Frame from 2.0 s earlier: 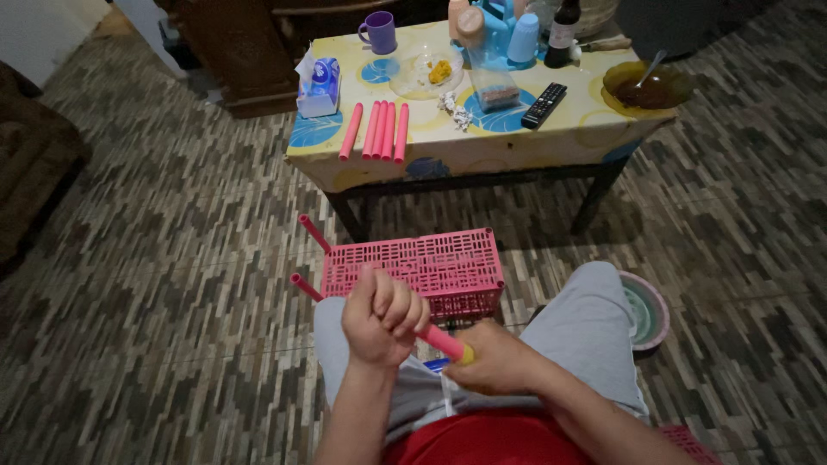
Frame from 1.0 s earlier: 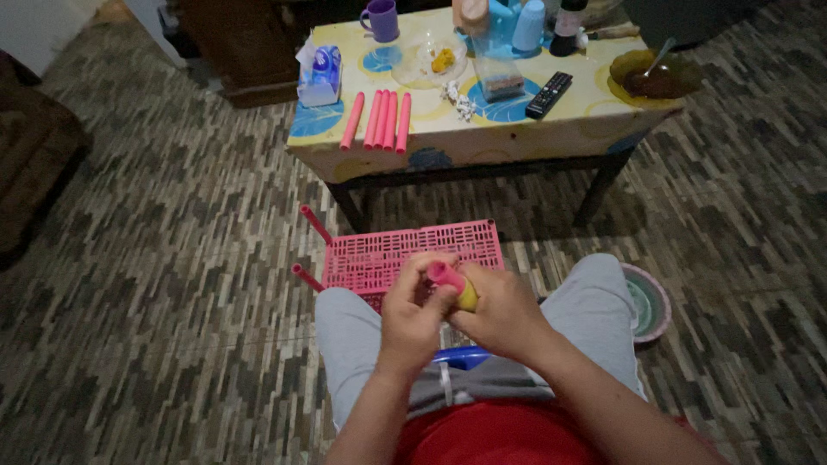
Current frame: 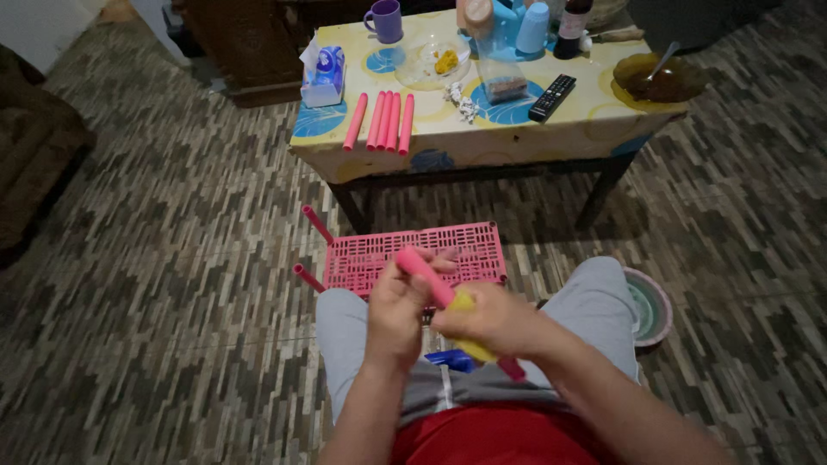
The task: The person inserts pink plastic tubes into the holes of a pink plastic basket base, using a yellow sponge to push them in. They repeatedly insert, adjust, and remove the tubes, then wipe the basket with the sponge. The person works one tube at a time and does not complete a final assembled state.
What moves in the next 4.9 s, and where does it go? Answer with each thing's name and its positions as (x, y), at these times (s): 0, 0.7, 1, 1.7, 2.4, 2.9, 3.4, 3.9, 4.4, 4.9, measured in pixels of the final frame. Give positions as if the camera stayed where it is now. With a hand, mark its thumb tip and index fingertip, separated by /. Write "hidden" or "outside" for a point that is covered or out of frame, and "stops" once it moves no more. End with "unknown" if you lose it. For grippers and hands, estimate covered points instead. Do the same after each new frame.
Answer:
pink plastic tube: (459, 310) (416, 298) (469, 297) (514, 251) (507, 279) (443, 236) (435, 267) (446, 194) (431, 119) (421, 123)
yellow sponge: (468, 325) (519, 309) (485, 339) (503, 273) (567, 223) (531, 260) (482, 270) (460, 242) (434, 158) (419, 153)
left hand: (422, 272)/(432, 255) (363, 257)/(378, 245) (439, 264)/(449, 242) (492, 311)/(507, 327) (456, 323)/(461, 339) (410, 277)/(420, 292) (392, 249)/(395, 263) (380, 254)/(385, 266) (397, 262)/(400, 267) (398, 261)/(401, 267)
right hand: (438, 326)/(452, 329) (507, 295)/(492, 298) (459, 332)/(460, 325) (492, 256)/(494, 248) (562, 196)/(559, 187) (514, 240)/(515, 231) (469, 285)/(461, 264) (447, 232)/(451, 228) (428, 141)/(432, 141) (412, 139)/(413, 142)

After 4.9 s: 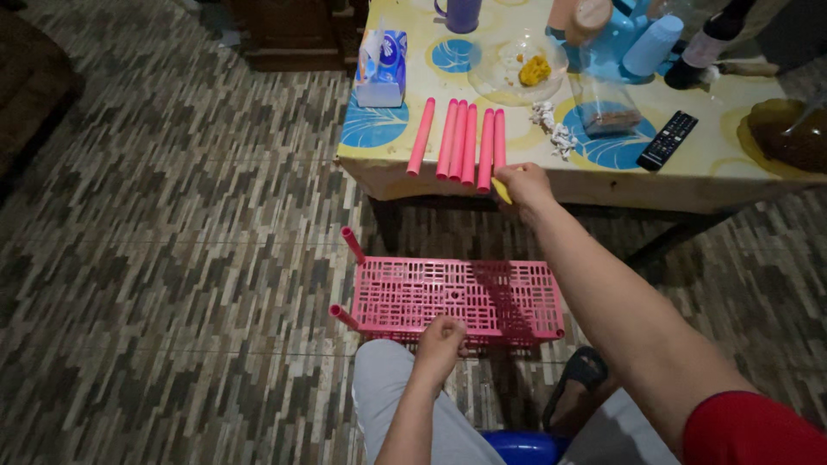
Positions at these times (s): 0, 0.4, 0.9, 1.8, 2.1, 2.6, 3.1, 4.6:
pink plastic tube: (344, 318) (344, 318) (344, 318) (344, 318) (344, 318) (344, 318) (344, 318) (327, 320)
yellow sponge: (501, 190) (503, 193) (507, 197) (515, 201) (527, 215) (554, 225) (531, 292) hidden
left hand: (463, 322)/(464, 328) (464, 322)/(465, 328) (469, 325)/(466, 332) (470, 329)/(467, 335) (469, 330)/(467, 335) (471, 335)/(465, 340) (346, 337)/(347, 335) (340, 306)/(338, 317)
right hand: (495, 172)/(495, 175) (499, 174)/(499, 173) (503, 179)/(509, 175) (515, 179)/(517, 176) (527, 192)/(527, 189) (554, 200)/(552, 196) (526, 268)/(520, 265) (440, 359)/(424, 324)

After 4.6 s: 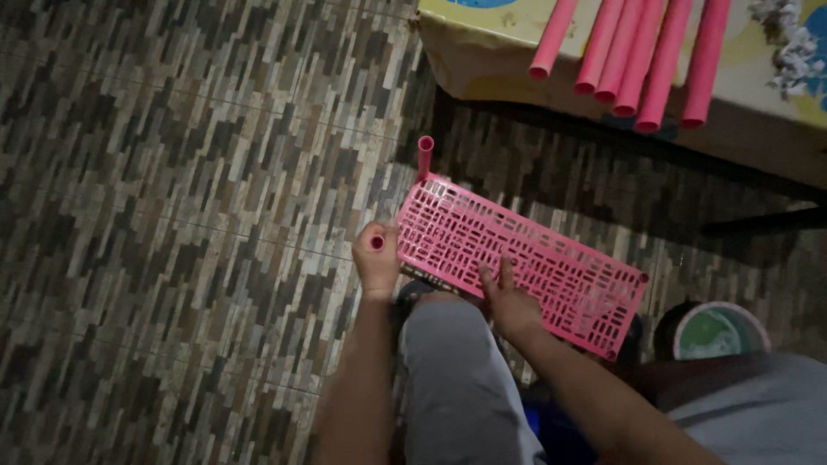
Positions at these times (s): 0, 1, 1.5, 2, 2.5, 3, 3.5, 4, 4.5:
pink plastic tube: (377, 243) (427, 247) (596, 391) outside outside outside outside outside outside
yellow sponge: hidden (540, 266) (641, 410) outside outside outside outside outside outside
left hand: (394, 227)/(389, 241) (346, 224)/(367, 232) (547, 333)/(570, 359) outside outside outside outside outside outside
right hand: (494, 309)/(483, 264) (530, 255)/(545, 248) (615, 449)/(611, 378) outside outside outside outside outside outside

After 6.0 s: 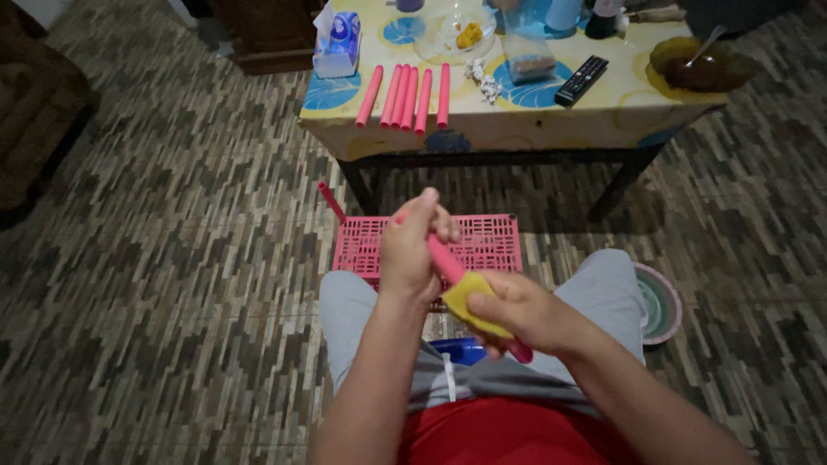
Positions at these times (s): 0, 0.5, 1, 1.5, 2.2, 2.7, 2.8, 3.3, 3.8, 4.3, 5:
pink plastic tube: (460, 280) (449, 276) (480, 301) (536, 205) (554, 226) (552, 253) (549, 252) (553, 261) (541, 269) (519, 264) (517, 267)
yellow sponge: (473, 305) (462, 296) (473, 302) (527, 227) (553, 210) (560, 222) (556, 218) (569, 214) (560, 228) (519, 245) (518, 275)
left hand: (427, 191)/(433, 219) (419, 195)/(423, 224) (425, 199)/(451, 233) (516, 272)/(522, 267) (535, 280)/(545, 276) (532, 301)/(534, 317) (528, 300)/(532, 301) (538, 303)/(536, 302) (527, 315)/(532, 337) (513, 303)/(523, 321) (495, 295)/(519, 320)
right hand: (473, 297)/(462, 310) (455, 306)/(458, 295) (477, 284)/(453, 298) (530, 219)/(519, 204) (528, 204)/(539, 196) (536, 206)/(533, 226) (539, 203)/(538, 219) (549, 201)/(551, 212) (535, 214)/(537, 228) (497, 236)/(498, 241) (497, 262)/(489, 286)

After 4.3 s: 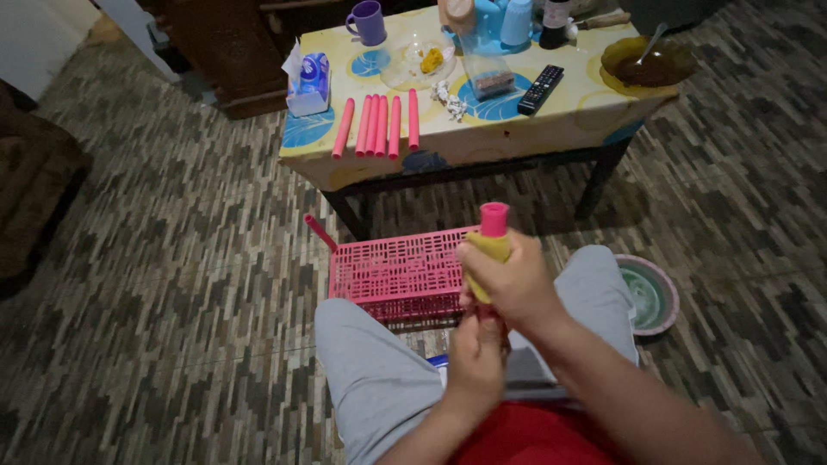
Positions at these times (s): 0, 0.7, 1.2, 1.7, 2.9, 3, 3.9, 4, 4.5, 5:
pink plastic tube: (490, 278) (489, 281) (518, 293) (491, 282) (500, 273) (507, 270) (499, 268) (494, 274) (439, 298) (448, 322)
yellow sponge: (486, 260) (488, 288) (523, 242) (485, 273) (500, 273) (507, 264) (497, 258) (488, 271) (454, 314) (457, 334)
left hand: (488, 316)/(503, 334) (473, 310)/(500, 333) (511, 330)/(518, 354) (490, 319)/(501, 344) (505, 320)/(504, 349) (509, 322)/(509, 344) (456, 296)/(472, 286) (426, 274)/(438, 250) (418, 233)/(421, 219) (409, 243)/(411, 232)
right hand: (463, 253)/(466, 258) (467, 278)/(463, 302) (510, 226)/(501, 245) (469, 263)/(465, 267) (476, 262)/(477, 279) (485, 251)/(483, 264) (472, 250)/(471, 246) (465, 268)/(464, 259) (446, 328)/(459, 311) (442, 345)/(453, 347)

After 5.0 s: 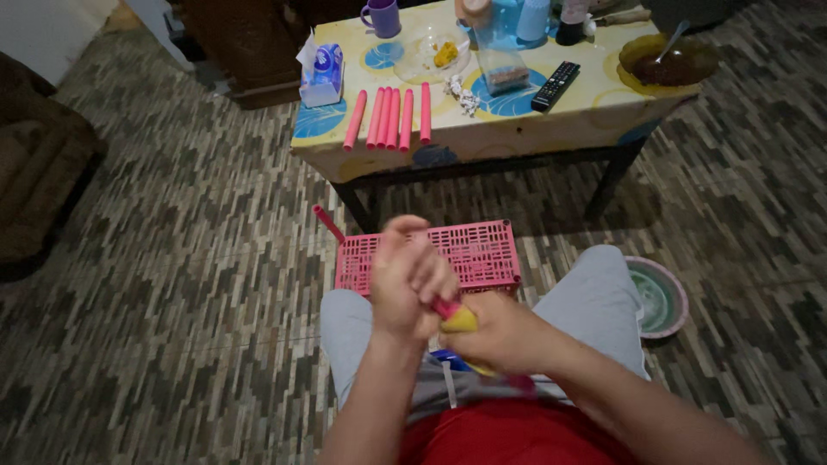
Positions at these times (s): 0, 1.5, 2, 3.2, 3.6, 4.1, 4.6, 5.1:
pink plastic tube: (455, 318) (419, 255) (417, 239) (503, 315) (495, 284) (485, 293) (506, 310) (453, 276)
yellow sponge: (463, 329) (504, 271) (553, 243) (491, 295) (491, 280) (505, 268) (507, 267) (526, 278)
left hand: (417, 236)/(419, 226) (320, 219)/(331, 226) (351, 219)/(343, 205) (455, 265)/(462, 236) (502, 337)/(487, 276) (466, 315)/(468, 291) (515, 354)/(514, 348) (467, 287)/(468, 281)
right hand: (448, 341)/(459, 342) (500, 265)/(486, 252) (575, 213)/(546, 212) (484, 279)/(468, 287) (496, 274)/(473, 248) (511, 243)/(483, 238) (514, 248)/(481, 246) (503, 264)/(505, 262)

